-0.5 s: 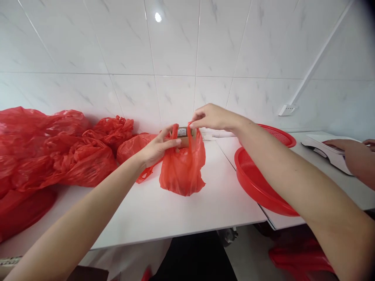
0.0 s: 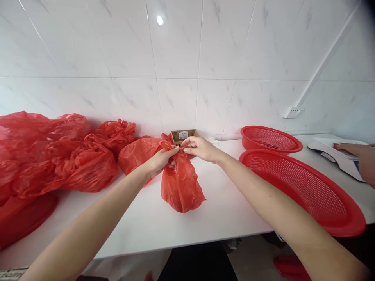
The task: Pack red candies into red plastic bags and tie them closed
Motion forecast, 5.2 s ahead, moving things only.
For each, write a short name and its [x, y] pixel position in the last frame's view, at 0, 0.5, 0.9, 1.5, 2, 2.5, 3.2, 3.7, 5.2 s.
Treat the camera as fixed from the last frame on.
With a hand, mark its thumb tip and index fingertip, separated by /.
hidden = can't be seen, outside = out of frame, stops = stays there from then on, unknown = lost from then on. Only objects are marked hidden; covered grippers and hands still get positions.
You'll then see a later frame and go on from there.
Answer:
red plastic bag of candies: [181, 182] [179, 179] [179, 183] [184, 188] [182, 192] [181, 192] [182, 189] [184, 190] [183, 192]
left hand: [183, 147]/[181, 157] [177, 167]/[180, 166] [163, 171]/[170, 168] [177, 181]/[175, 169] [179, 181]/[175, 187] [177, 180]/[174, 181] [175, 181]/[172, 181] [174, 184]/[170, 183] [179, 187]/[172, 173]
right hand: [184, 148]/[181, 146] [183, 152]/[177, 151] [193, 160]/[194, 168] [201, 157]/[202, 159] [193, 179]/[189, 171] [186, 177]/[187, 174] [191, 175]/[189, 177] [194, 177]/[191, 176] [178, 160]/[177, 157]

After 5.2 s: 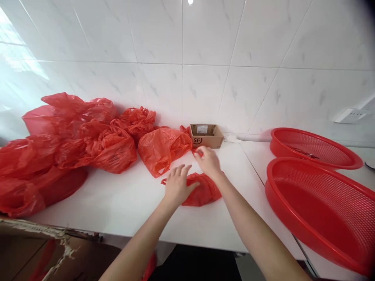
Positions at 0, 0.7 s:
red plastic bag of candies: [198, 190] [110, 177]
red plastic bag holding spare bags: [163, 148] [200, 144]
left hand: [194, 184]/[188, 168] [107, 190]/[102, 188]
right hand: [196, 156]/[195, 152] [223, 117]/[223, 114]

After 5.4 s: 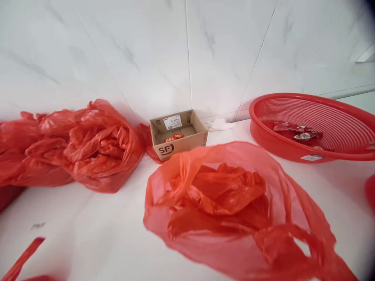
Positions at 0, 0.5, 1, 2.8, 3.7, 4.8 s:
red plastic bag holding spare bags: [234, 207] [234, 207] [234, 207] [149, 103] [167, 125] [167, 125]
red plastic bag: hidden hidden hidden hidden [192, 276] [181, 228]

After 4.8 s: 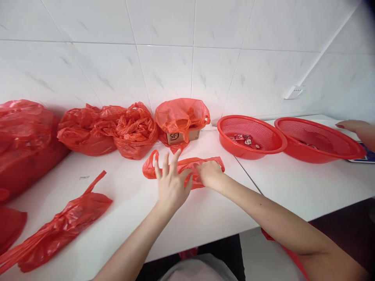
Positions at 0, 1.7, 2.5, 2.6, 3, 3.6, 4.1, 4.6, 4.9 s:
red plastic bag: [185, 169] [213, 193] [213, 202] [211, 203] [211, 203] [206, 202] [200, 198] stops
red candy packet: hidden [238, 150] [205, 203] stops
bunch of red and silver candy packets: hidden [252, 160] [252, 160] [248, 154] [244, 148] [203, 193] [201, 188] stops
dark red candy packet: [256, 146] [256, 146] [256, 146] [256, 146] [256, 146] [256, 146] [249, 149] [241, 152] [236, 154]
left hand: [184, 175]/[187, 173] [177, 196]/[183, 177] [182, 199]/[181, 177] [179, 202]/[173, 179] [174, 209]/[159, 188] [174, 196]/[178, 200] [169, 198]/[174, 197] [170, 199]/[171, 195] [167, 197]/[165, 203]
right hand: [201, 179]/[197, 171] [234, 153]/[233, 151] [241, 155]/[243, 142] [243, 159]/[243, 147] [242, 150]/[241, 147] [206, 192]/[190, 175] [224, 158]/[215, 149] unknown

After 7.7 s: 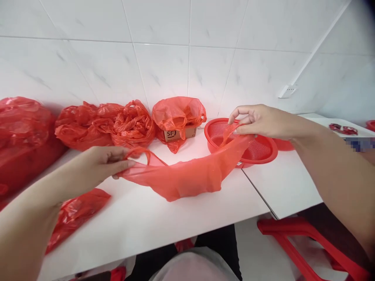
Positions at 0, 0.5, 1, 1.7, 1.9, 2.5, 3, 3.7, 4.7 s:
red plastic bag: [189, 175] [171, 178] [163, 178] [173, 184] [165, 189] [166, 188] [169, 191] [173, 182] [170, 182]
right hand: [232, 134]/[230, 131] [201, 127]/[200, 119] [175, 140]/[176, 134] [170, 155]/[161, 154] [183, 157]/[181, 164] [181, 166]/[184, 160] [185, 180]/[177, 172] [175, 168]/[177, 170] [193, 160]/[192, 161]

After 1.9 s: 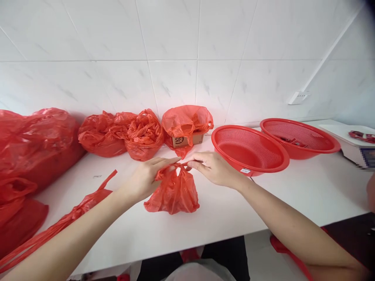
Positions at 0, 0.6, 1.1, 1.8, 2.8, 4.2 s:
red plastic bag: [175, 192] [174, 193] [176, 196] [180, 188] [178, 187] [77, 216]
left hand: [167, 170]/[177, 164] [162, 183]/[166, 172] [168, 192]/[172, 187] [177, 177]/[174, 175] [174, 180]/[171, 169] [158, 163]/[159, 159]
right hand: [191, 163]/[189, 170] [189, 172]/[191, 166] [192, 186]/[184, 178] [182, 174]/[184, 176] [200, 166]/[199, 167] [185, 124]/[183, 126]

